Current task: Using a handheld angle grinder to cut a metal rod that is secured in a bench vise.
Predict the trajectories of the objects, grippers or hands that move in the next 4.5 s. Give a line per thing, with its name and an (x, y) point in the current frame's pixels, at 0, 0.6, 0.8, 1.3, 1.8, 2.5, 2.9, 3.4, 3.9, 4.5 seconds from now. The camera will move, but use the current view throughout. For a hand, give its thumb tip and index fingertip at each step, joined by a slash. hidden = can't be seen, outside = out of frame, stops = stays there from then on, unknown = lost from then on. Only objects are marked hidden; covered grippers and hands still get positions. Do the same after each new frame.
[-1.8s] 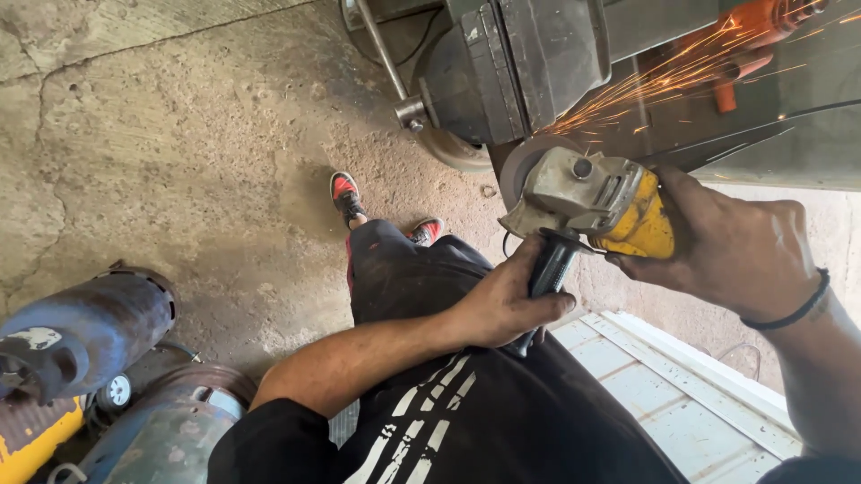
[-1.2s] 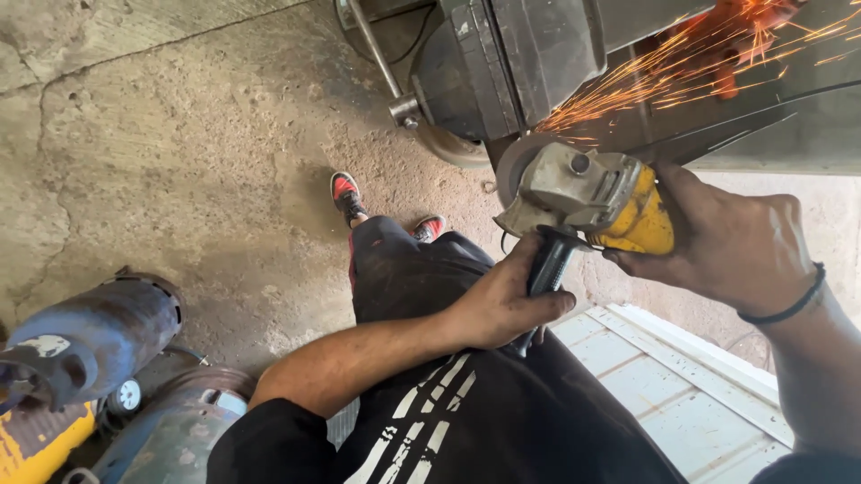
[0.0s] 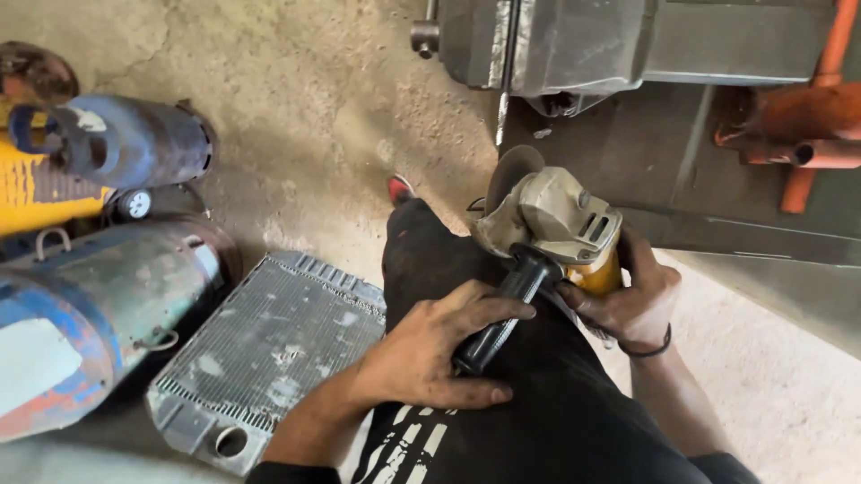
yellow angle grinder: (572, 234) (567, 236) (557, 234) (550, 230) (542, 218) (550, 200) (547, 218) (569, 199) (583, 194) (580, 208)
left hand: (506, 398)/(530, 308) (474, 375)/(509, 310) (462, 374)/(495, 311) (448, 371)/(481, 307) (443, 365)/(476, 294) (451, 350)/(484, 276) (455, 372)/(485, 298) (496, 362)/(524, 283) (555, 365)/(560, 270) (577, 365)/(575, 278)
right hand: (558, 285)/(615, 220) (556, 289)/(619, 223) (558, 286)/(623, 218) (566, 290)/(626, 213) (559, 279)/(623, 198) (568, 265)/(632, 160) (563, 275)/(620, 196) (581, 252)/(632, 173) (582, 242)/(622, 176) (571, 251)/(605, 188)

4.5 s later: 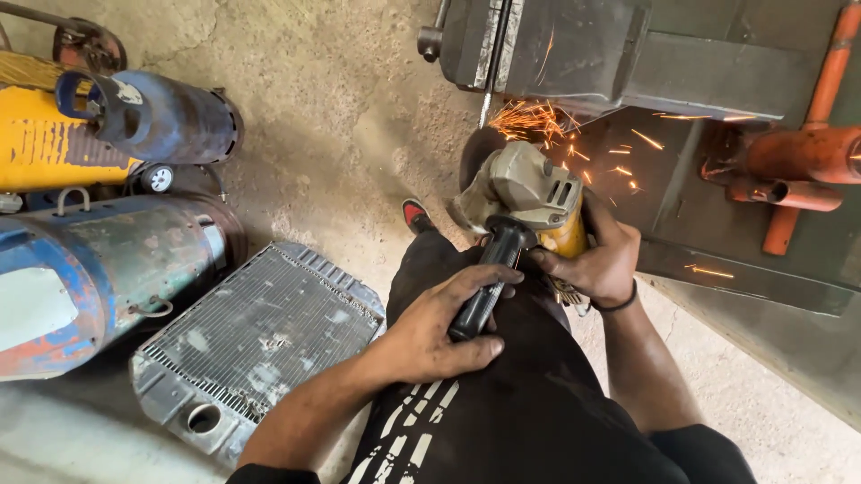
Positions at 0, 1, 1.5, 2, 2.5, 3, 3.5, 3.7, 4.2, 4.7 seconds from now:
yellow angle grinder: (538, 203) (537, 201) (533, 208) (528, 193) (515, 192) (501, 198) (468, 211) (500, 244) (631, 272) (649, 219)
left hand: (505, 337)/(517, 260) (514, 332)/(522, 263) (492, 343)/(512, 279) (465, 332)/(491, 266) (452, 330)/(471, 266) (421, 338)/(453, 273) (369, 332)/(415, 281) (392, 358)/(437, 321) (530, 332)/(568, 287) (535, 255)/(566, 203)
right hand: (535, 251)/(572, 193) (528, 239)/(558, 193) (533, 254)/(569, 202) (542, 246)/(584, 189) (544, 248)/(584, 187) (539, 259)/(595, 180) (523, 282)/(593, 210) (522, 307)/(610, 257) (559, 260)/(610, 225) (580, 278)/(605, 224)

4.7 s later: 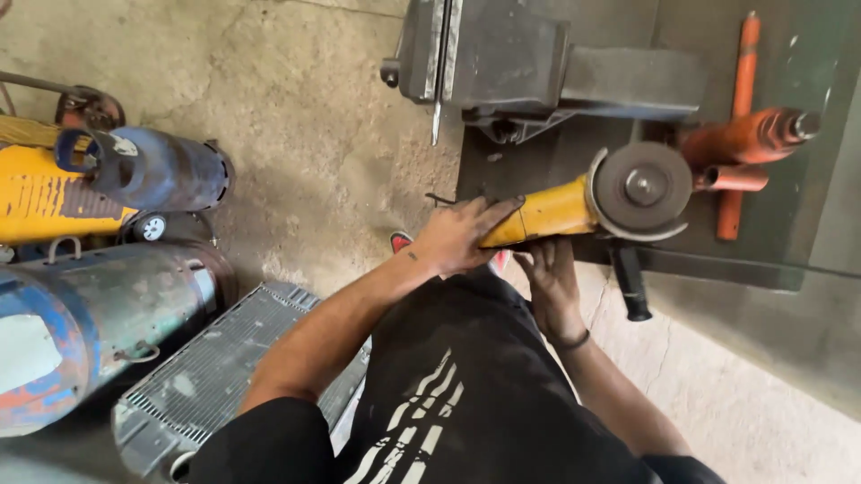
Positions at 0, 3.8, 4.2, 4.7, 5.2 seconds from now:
yellow angle grinder: (585, 204) (558, 178) stops
thin metal rod: (443, 54) (454, 78) (447, 73) (457, 64) (437, 62)
steel vise handle: (400, 43) (407, 67) (418, 35) (414, 8) outside
left hand: (496, 254)/(516, 202) (431, 80)/(432, 83) (437, 45)/(440, 42) outside outside
right hand: (534, 267)/(556, 220) outside outside outside outside

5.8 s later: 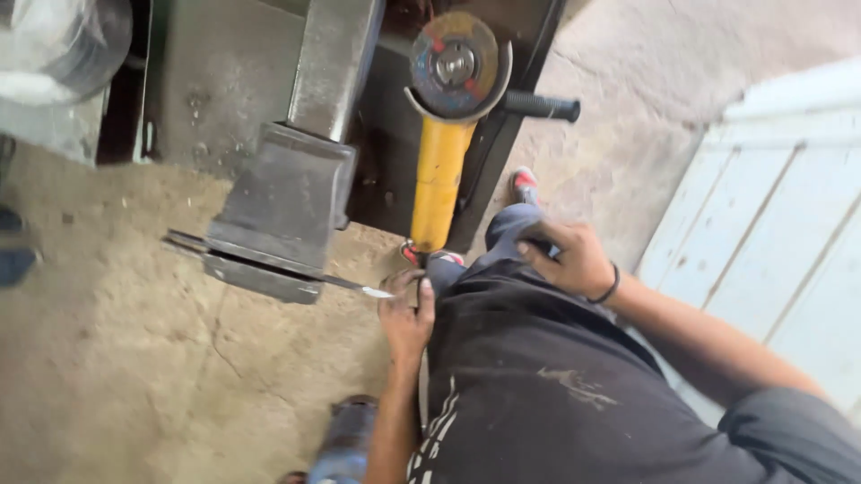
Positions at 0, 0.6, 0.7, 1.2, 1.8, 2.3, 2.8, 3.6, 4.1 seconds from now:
yellow angle grinder: (447, 137) (462, 127) (515, 126) (605, 143) (511, 270) (453, 248) (435, 242) (425, 242) (425, 241)
left hand: (425, 279)/(421, 272) (490, 148)/(433, 132) (566, 147)/(491, 138) (718, 309)/(668, 294) (653, 409)/(625, 407) (582, 333)/(572, 326) (559, 311)/(552, 308) stops
right hand: (523, 247)/(521, 238) (621, 195)/(612, 191) (619, 190)/(601, 178) (632, 209)/(582, 172) (560, 266)/(523, 190) (501, 233)/(453, 192) (489, 223)/(428, 190) (480, 228)/(417, 191) (481, 224)/(417, 192)

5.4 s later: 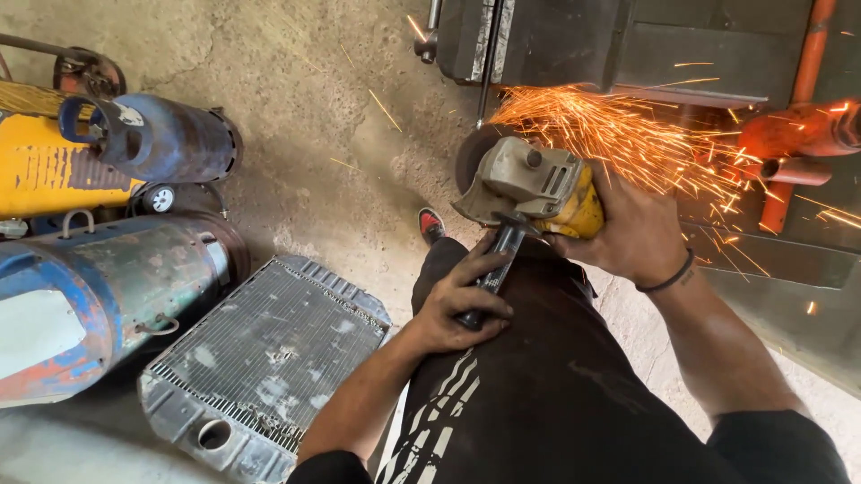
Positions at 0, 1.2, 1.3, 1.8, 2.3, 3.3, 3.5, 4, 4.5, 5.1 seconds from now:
yellow angle grinder: (543, 188) (541, 218) (536, 227) (518, 233) (515, 227) (517, 223) (518, 225) (524, 224) (518, 224) (517, 215)
left hand: (506, 322)/(511, 314) (492, 349)/(497, 344) (492, 356)/(501, 351) (478, 368)/(475, 366) (477, 360)/(472, 360) (474, 360)/(470, 356) (473, 360)/(470, 359) (467, 357)/(466, 355) (439, 354)/(448, 351) (467, 346)/(467, 344)
right hand: (554, 237)/(580, 168) (542, 266)/(576, 212) (540, 281)/(572, 232) (509, 280)/(543, 244) (504, 274)/(539, 236) (505, 270)/(544, 230) (511, 274)/(549, 230) (522, 274)/(561, 222) (522, 274)/(562, 223) (511, 265)/(547, 230)

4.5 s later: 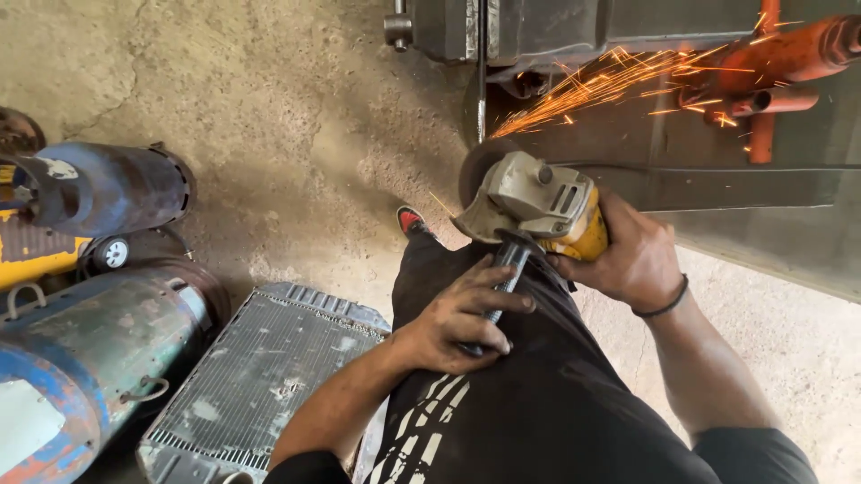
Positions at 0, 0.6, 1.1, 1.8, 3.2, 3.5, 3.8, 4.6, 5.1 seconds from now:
yellow angle grinder: (546, 206) (540, 197) (548, 176) (555, 174) (557, 167) (554, 180) (551, 165) (552, 175) (550, 164)
left hand: (502, 359)/(508, 353) (533, 344)/(530, 342) (581, 305)/(577, 308) (592, 305)/(586, 308) (593, 293)/(585, 291) (586, 321)/(577, 322) (578, 296)/(570, 297) (602, 301)/(596, 300) (602, 285)/(602, 281)
right hand: (552, 256)/(585, 196) (534, 248)/(563, 206) (540, 224)/(555, 186) (548, 226)/(562, 177) (548, 217)/(564, 178) (558, 239)/(572, 190) (551, 216)/(566, 172) (544, 223)/(552, 193) (542, 206)/(544, 179)

